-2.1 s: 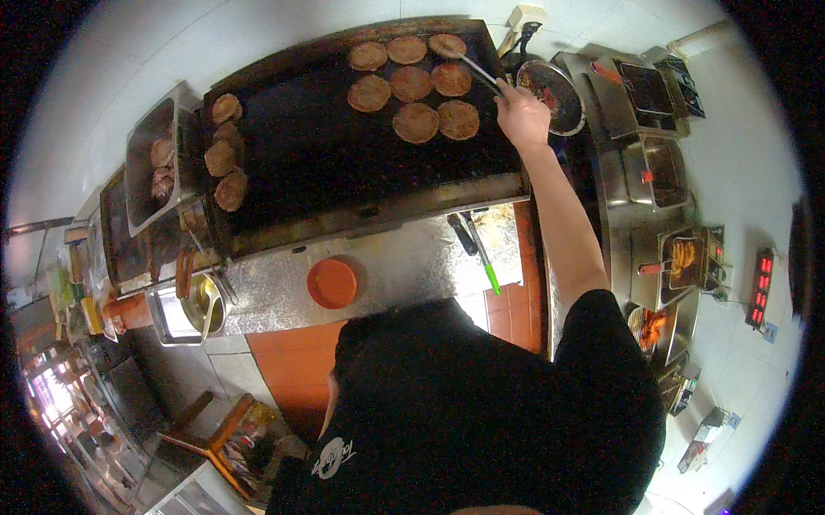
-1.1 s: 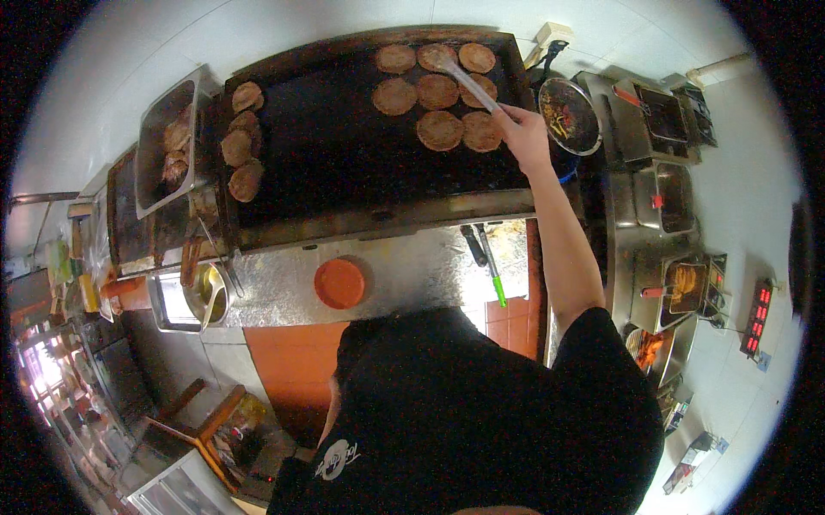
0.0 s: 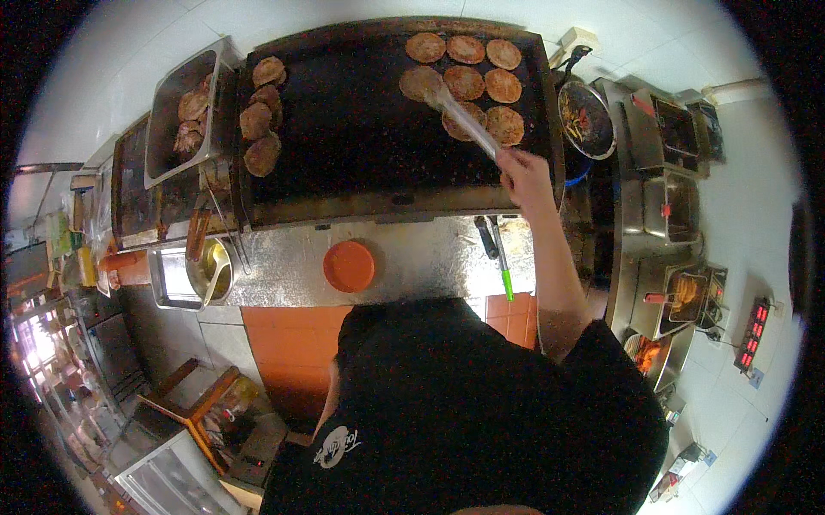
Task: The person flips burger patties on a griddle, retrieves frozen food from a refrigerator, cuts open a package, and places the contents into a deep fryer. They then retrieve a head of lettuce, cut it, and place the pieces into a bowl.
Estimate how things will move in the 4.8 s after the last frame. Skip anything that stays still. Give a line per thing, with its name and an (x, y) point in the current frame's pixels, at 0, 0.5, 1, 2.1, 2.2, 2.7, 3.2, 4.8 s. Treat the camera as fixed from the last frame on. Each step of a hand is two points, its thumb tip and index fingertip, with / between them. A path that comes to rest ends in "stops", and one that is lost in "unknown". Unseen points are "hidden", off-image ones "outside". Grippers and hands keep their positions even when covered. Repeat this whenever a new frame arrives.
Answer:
metal tongs: (467, 124) (454, 122) (412, 183) (421, 187) (452, 195) (474, 167) (396, 178) (431, 169)
left hand: (342, 352)/(347, 350) (341, 348)/(347, 347) (345, 345)/(350, 344) (341, 361)/(346, 361) (336, 361)/(341, 361) (327, 370)/(331, 369) (321, 377)/(325, 377) (327, 370)/(330, 370)
right hand: (497, 155)/(494, 159) (476, 149)/(473, 149) (438, 227)/(443, 209) (440, 246)/(444, 228) (466, 251)/(467, 240) (496, 208)/(480, 212) (412, 229)/(421, 218) (453, 323)/(449, 320)

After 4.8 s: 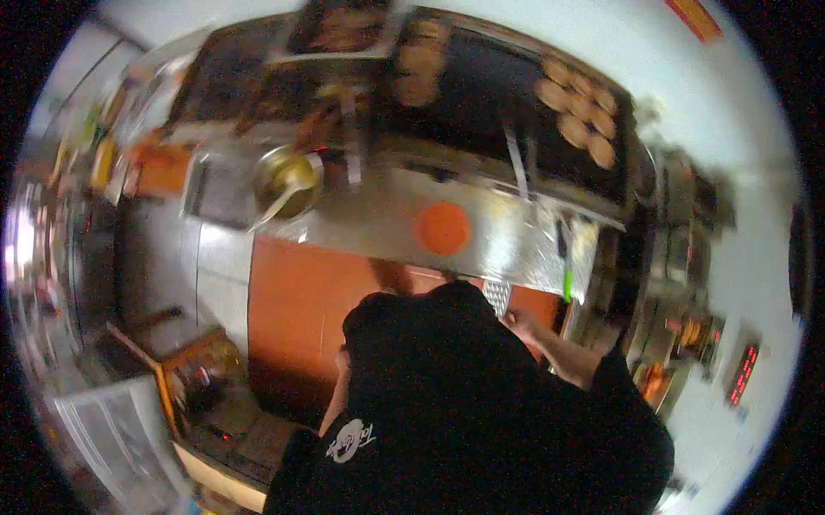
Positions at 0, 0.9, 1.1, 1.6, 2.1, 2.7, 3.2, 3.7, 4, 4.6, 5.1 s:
left hand: (353, 343)/(355, 344) (248, 356)/(254, 355) (242, 351)/(253, 351) (149, 307)/(152, 308) (117, 309)/(120, 309) (114, 341)/(117, 341) (132, 375)/(135, 374) (142, 426)/(144, 425) (121, 411)/(123, 410) (99, 379)/(100, 378) (86, 365)/(88, 365)
right hand: (505, 310)/(500, 308) (201, 247)/(213, 241) (187, 233)/(198, 226) (189, 214)/(195, 212) (107, 204)/(109, 204) (103, 273)/(105, 268) (90, 356)/(91, 354) (102, 362)/(99, 354) (97, 371)/(97, 366) (92, 358)/(93, 356) (85, 330)/(86, 328)

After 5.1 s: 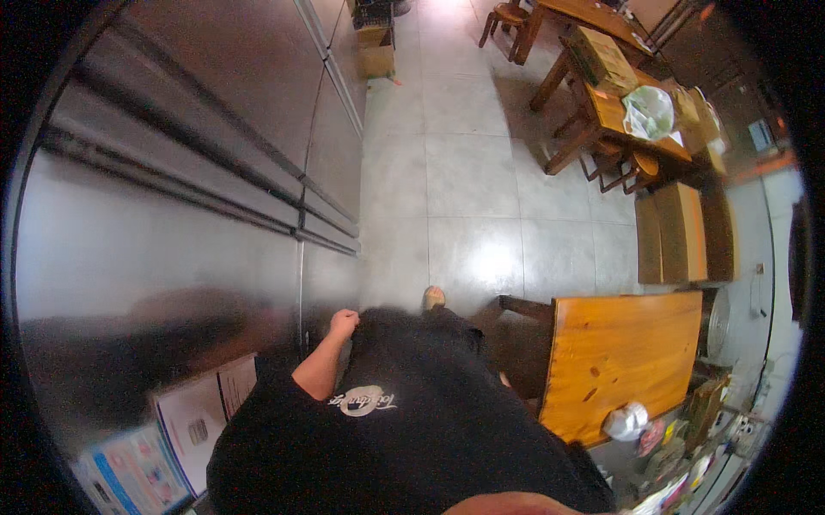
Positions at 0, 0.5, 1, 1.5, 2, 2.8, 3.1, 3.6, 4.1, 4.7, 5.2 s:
green-topped bag of orange food: hidden hidden hidden hidden (370, 59) (374, 70) (369, 50) (363, 31) (382, 0) outside (395, 14)
clear bag of yellow-orange food: hidden hidden hidden hidden hidden hidden hidden hidden hidden outside (397, 13)
white paper slip: hidden hidden (341, 56) (341, 56) (341, 56) (341, 56) (346, 58) (352, 32) outside (365, 24) (367, 44)
left hand: (357, 314)/(357, 315) (376, 220)/(373, 225) (392, 46)/(392, 48) (386, 45)/(384, 50) (369, 61)/(363, 72) (365, 73)/(360, 79) (363, 51)/(364, 57) (369, 28)/(368, 33) outside/(379, 1) outside (408, 5)/(410, 4)
right hand: (489, 372)/(492, 371) (540, 143)/(540, 146) (524, 124)/(529, 131) (479, 6)/(480, 10) (432, 20)/(432, 22) (411, 27)/(415, 30) (415, 30)/(420, 34) (432, 15)/(437, 18) (386, 1)/(374, 1) (363, 20)/(364, 25) (376, 41)/(375, 44)

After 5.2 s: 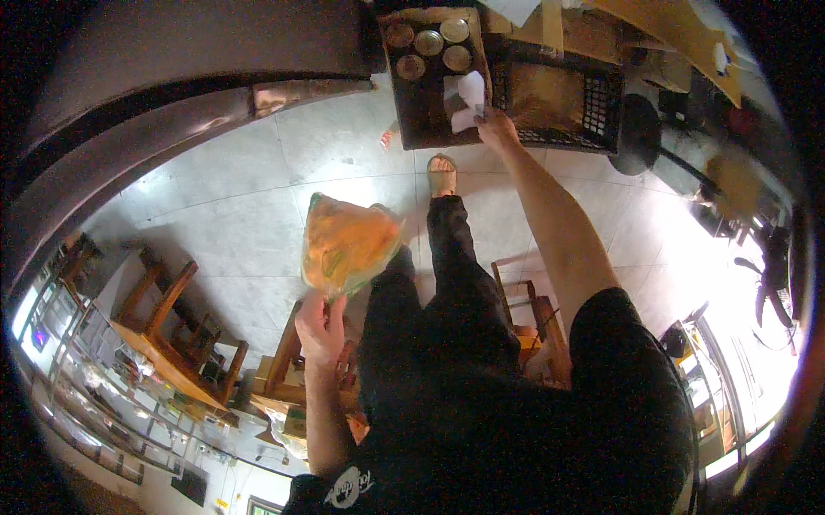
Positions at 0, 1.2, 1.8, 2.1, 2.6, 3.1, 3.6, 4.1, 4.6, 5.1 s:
green-topped bag of orange food: (348, 245) (386, 212) (392, 211) (396, 212) (398, 210) (384, 219) (348, 257) (224, 340) (166, 355) (147, 354)
clear bag of yellow-orange food: (348, 251) (384, 216) (389, 217) (394, 217) (397, 212) (382, 224) (346, 264) (227, 349) (167, 355) (149, 357)
white paper slip: (467, 100) hidden hidden (484, 86) (484, 86) (484, 86) (484, 86) hidden hidden hidden
dark red food packet: hidden hidden (444, 108) (443, 114) (452, 112) (446, 128) (546, 230) (373, 341) (147, 303) (67, 246)
left hand: (340, 296)/(331, 305) (375, 256)/(374, 249) (379, 257)/(375, 253) (385, 254)/(382, 248) (392, 250)/(388, 244) (375, 263)/(372, 258) (331, 315)/(322, 317) (217, 352)/(224, 353) (163, 361)/(163, 355) (145, 365)/(148, 363)
right hand: (476, 119)/(476, 115) (447, 89)/(447, 86) (438, 101)/(458, 93) (460, 107)/(477, 95) (470, 106)/(476, 94) (449, 112)/(459, 103) (551, 202)/(561, 187) (413, 311)/(421, 291) (135, 280)/(128, 266) (60, 241)/(52, 241)

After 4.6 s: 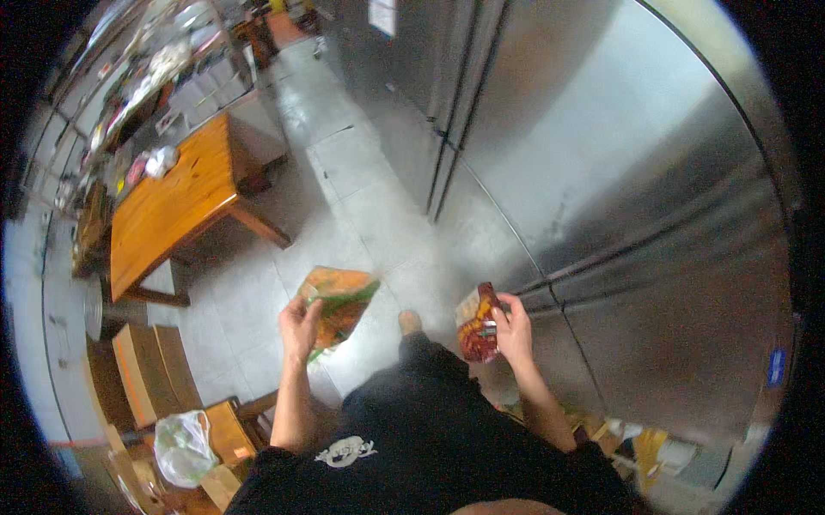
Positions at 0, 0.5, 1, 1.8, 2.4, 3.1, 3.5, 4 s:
green-topped bag of orange food: (335, 306) (268, 232) (259, 137) (280, 135) (275, 130) (270, 154) (276, 143) (304, 128)
clear bag of yellow-orange food: (335, 309) (268, 239) (258, 137) (279, 137) hidden hidden hidden (301, 130)
dark red food packet: (478, 323) (449, 136) (460, 132) (362, 152) (432, 39) hidden hidden hidden
stainless steel refrigerator door: (425, 58) (425, 58) (469, 44) (399, 31) (310, 3) (310, 3) (312, 9) (508, 74)
left hand: (319, 298)/(319, 293) (244, 224)/(247, 229) (247, 142)/(240, 152) (267, 124)/(259, 133) (269, 111)/(270, 108) (258, 129)/(256, 131) (268, 123)/(266, 127) (296, 113)/(298, 115)
right hand: (496, 306)/(501, 294) (454, 124)/(447, 99) (493, 114)/(494, 107) (388, 155)/(391, 148) (472, 35)/(471, 31) (430, 46)/(431, 41) (319, 125)/(360, 95) (463, 160)/(479, 163)

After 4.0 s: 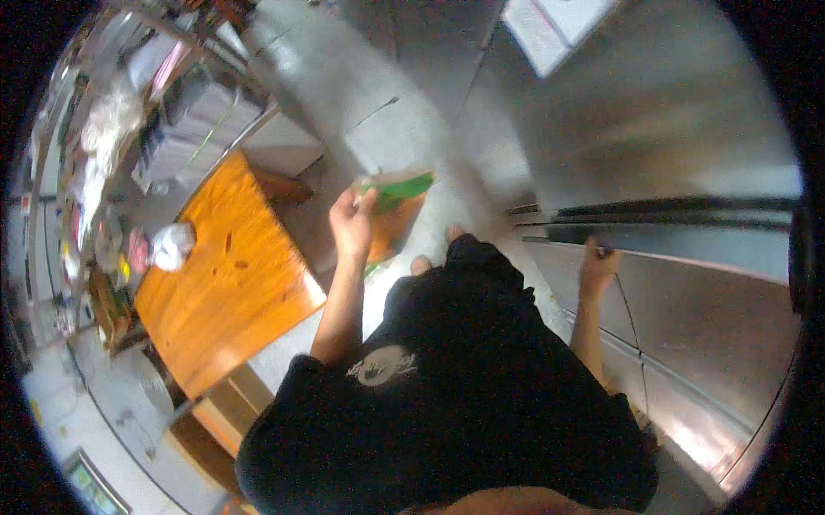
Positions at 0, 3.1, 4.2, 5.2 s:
green-topped bag of orange food: (393, 216) (114, 65) (79, 98) (99, 46)
clear bag of yellow-orange food: (391, 221) (114, 65) (77, 97) (94, 52)
left hand: (371, 193)/(370, 189) (108, 72)/(109, 73) (76, 100)/(75, 101) (89, 57)/(90, 56)

